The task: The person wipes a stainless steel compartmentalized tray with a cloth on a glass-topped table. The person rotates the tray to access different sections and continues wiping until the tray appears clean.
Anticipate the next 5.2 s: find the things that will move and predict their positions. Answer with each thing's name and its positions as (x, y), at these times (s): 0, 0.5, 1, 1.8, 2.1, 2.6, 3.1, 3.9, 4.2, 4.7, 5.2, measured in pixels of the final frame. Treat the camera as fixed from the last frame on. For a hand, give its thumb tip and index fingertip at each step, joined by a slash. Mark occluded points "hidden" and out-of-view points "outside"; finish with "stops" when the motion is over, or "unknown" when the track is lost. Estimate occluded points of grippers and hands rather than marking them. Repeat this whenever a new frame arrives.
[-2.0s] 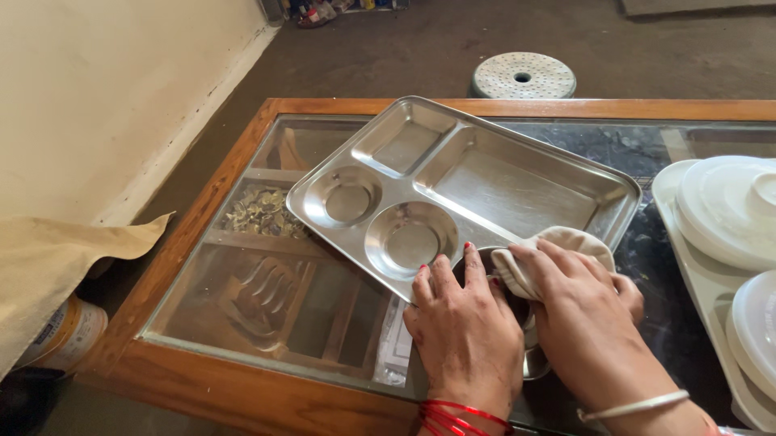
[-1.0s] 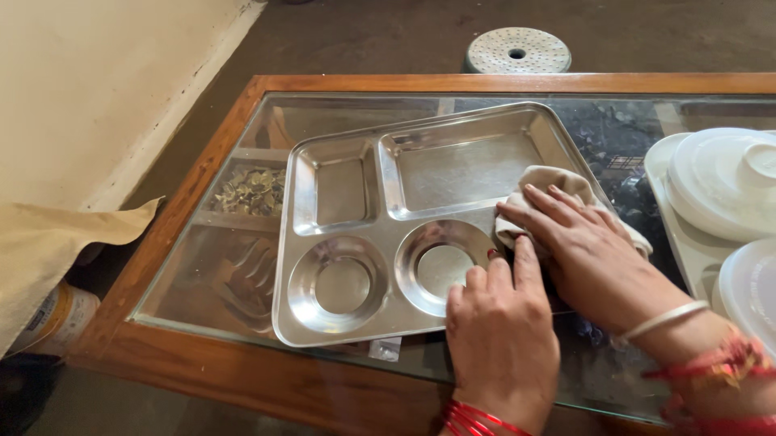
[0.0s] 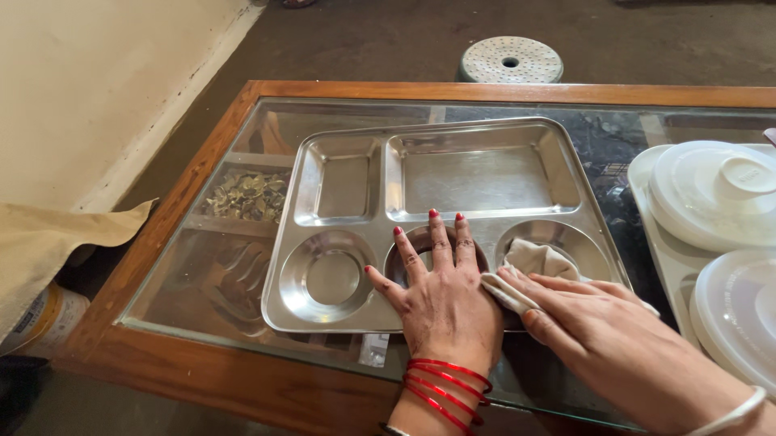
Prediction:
off-white wiping cloth: (531, 271) (528, 253) (526, 276) (544, 296) (539, 269) (553, 215) (570, 286) (535, 293) (531, 249) (526, 279) (563, 241)
right hand: (529, 313)/(505, 270) (517, 314)/(503, 250) (554, 315)/(541, 285) (523, 329)/(553, 314) (554, 273)/(550, 243) (535, 234)/(551, 186) (585, 302)/(608, 273) (534, 299)/(524, 262) (536, 254)/(527, 234) (548, 285)/(519, 252) (581, 258)/(560, 235)

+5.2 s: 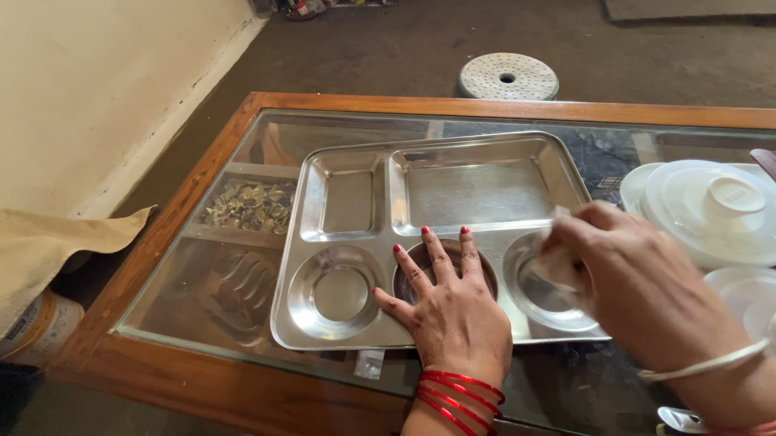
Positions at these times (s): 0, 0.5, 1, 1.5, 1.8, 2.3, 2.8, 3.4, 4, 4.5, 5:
stainless steel compartment tray: (443, 231) (440, 229) (442, 229) (441, 228) (440, 227) (430, 235) (426, 251) (448, 258) stops
off-white wiping cloth: (558, 254) (566, 235) (539, 286) (537, 293) (551, 289) (566, 259) (569, 210) (546, 229) (534, 239) (501, 251) (489, 251)
left hand: (473, 285)/(460, 222) (481, 280)/(457, 219) (503, 295)/(459, 214) (486, 284)/(458, 218) (480, 280)/(463, 217) (476, 276)/(449, 225) (501, 291)/(466, 227) (479, 303)/(476, 241) (445, 300)/(431, 243) (449, 298)/(439, 252) (448, 300)/(437, 250)
right hand: (576, 271)/(555, 248) (533, 267)/(560, 205) (516, 321)/(526, 275) (526, 351)/(523, 281) (548, 340)/(531, 284) (575, 314)/(545, 274) (578, 238)/(560, 232) (518, 291)/(518, 234) (500, 296)/(491, 245) (487, 317)/(473, 262) (486, 319)/(459, 255)

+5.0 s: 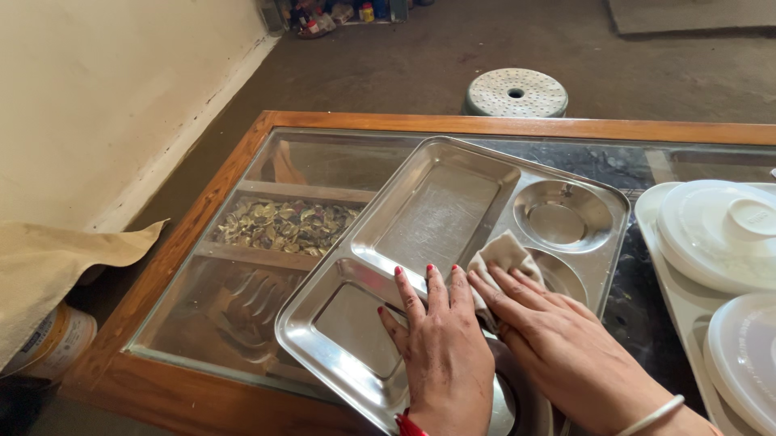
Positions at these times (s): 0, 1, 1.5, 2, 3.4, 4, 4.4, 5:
off-white wiping cloth: (504, 266) (514, 284) (507, 263) (557, 247) (551, 273) (517, 306) (527, 270) (564, 327)
right hand: (501, 335)/(474, 270) (503, 345)/(494, 295) (506, 339)/(483, 278) (524, 285)/(542, 227) (535, 321)/(535, 275) (520, 328)/(499, 284) (552, 292)/(557, 241) (592, 312)/(539, 311)

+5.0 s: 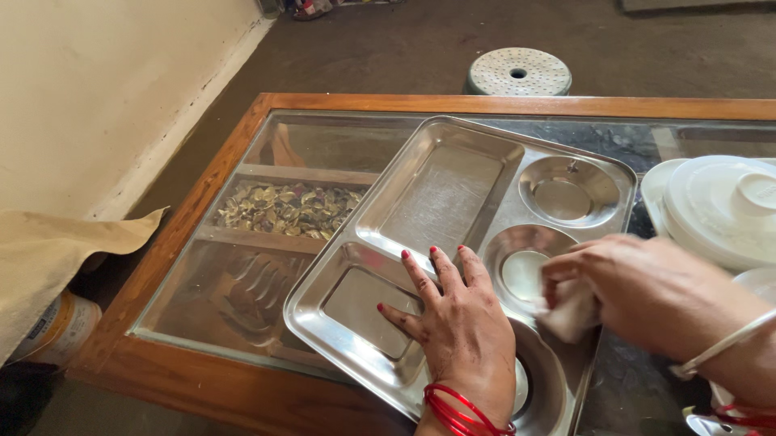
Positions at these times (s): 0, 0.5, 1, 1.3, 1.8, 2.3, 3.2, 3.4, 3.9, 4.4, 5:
stainless steel compartment tray: (470, 252) (469, 250) (471, 252) (473, 251) (473, 254) (475, 251) (476, 251) (481, 250) (498, 242) stops
off-white wiping cloth: (570, 309) (575, 266) (556, 347) (608, 303) (527, 223) (535, 211) (517, 253) (524, 246) (537, 220) (577, 231) (548, 235)
left hand: (477, 287)/(456, 242) (476, 285)/(455, 243) (478, 289)/(456, 243) (481, 286)/(460, 241) (481, 290)/(462, 239) (481, 283)/(459, 242) (482, 283)/(462, 245) (495, 281)/(469, 244) (507, 283)/(487, 238) (519, 280)/(491, 238) (519, 283)/(492, 240)
right hand: (599, 294)/(545, 293) (605, 300)/(567, 244) (602, 398)/(547, 333) (634, 307)/(598, 263) (536, 251)/(523, 198) (540, 241)/(534, 184) (513, 303)/(502, 246) (538, 295)/(508, 239) (539, 258)/(516, 205) (533, 261)/(561, 223) (536, 273)/(528, 223)

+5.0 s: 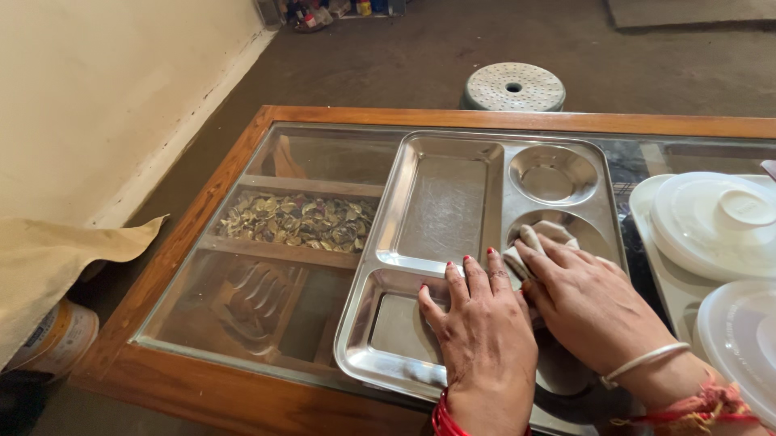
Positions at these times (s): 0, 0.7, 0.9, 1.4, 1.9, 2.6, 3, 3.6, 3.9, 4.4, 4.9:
off-white wiping cloth: (540, 248) (579, 313) (565, 328) (541, 351) (552, 389) (584, 310) (594, 292) (601, 329) (597, 317) (574, 314) (546, 329)
right hand: (529, 285)/(521, 236) (543, 374)/(549, 302) (570, 391)/(543, 339) (566, 374)/(536, 317) (584, 407)/(537, 358) (551, 362)/(548, 289) (566, 333)/(588, 269) (591, 365)/(599, 305) (591, 364)/(596, 299) (540, 360)/(562, 296) (530, 391)/(531, 316)

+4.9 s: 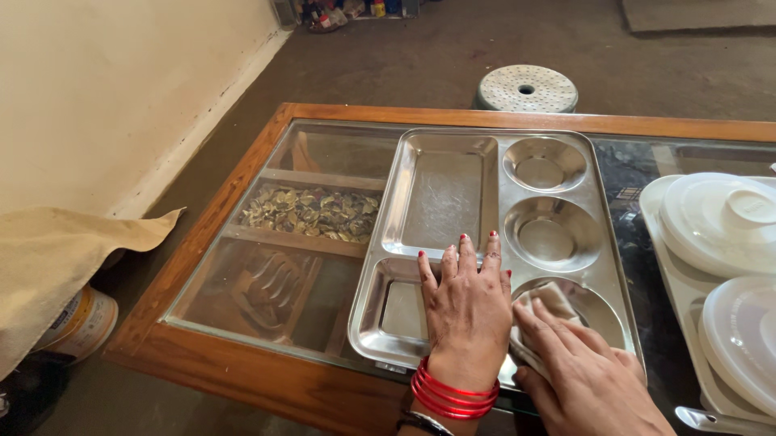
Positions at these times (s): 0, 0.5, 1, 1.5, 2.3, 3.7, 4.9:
stainless steel compartment tray: (493, 247) (492, 249) (493, 244) (494, 244) (494, 245) (496, 245) (501, 261)
off-white wiping cloth: (542, 319) (578, 315) (524, 304) (578, 391) (577, 381) (529, 327) (548, 337)
left hand: (507, 274)/(491, 235) (502, 274)/(490, 235) (492, 269)/(483, 236) (493, 268)/(483, 236) (496, 264)/(483, 236) (496, 269)/(485, 239) (501, 280)/(490, 249)
right hand: (526, 377)/(528, 306) (592, 337)/(577, 283) (563, 348)/(511, 283) (626, 402)/(549, 374) (594, 410)/(602, 380) (512, 384)/(533, 309) (585, 369)/(564, 307)

